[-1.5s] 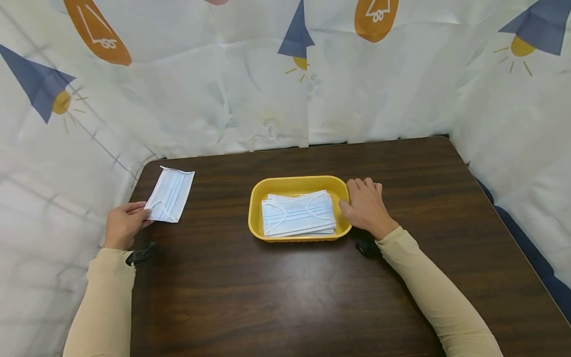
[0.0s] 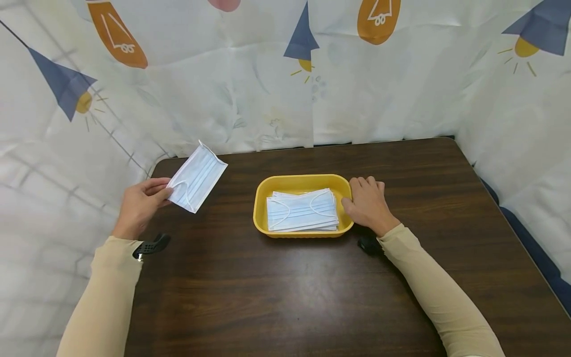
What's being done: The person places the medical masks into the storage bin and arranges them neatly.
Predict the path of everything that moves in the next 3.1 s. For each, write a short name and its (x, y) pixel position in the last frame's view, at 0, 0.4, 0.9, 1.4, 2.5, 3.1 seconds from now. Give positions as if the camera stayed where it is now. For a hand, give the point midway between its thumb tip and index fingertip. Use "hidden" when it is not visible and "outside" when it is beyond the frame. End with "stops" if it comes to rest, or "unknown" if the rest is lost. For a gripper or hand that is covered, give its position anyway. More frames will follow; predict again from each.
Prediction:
light blue medical mask: (196, 178) (207, 175) (224, 173) (248, 179) (295, 194) (300, 208)
left hand: (159, 187) (167, 182) (184, 179) (209, 179) (260, 188) (268, 195)

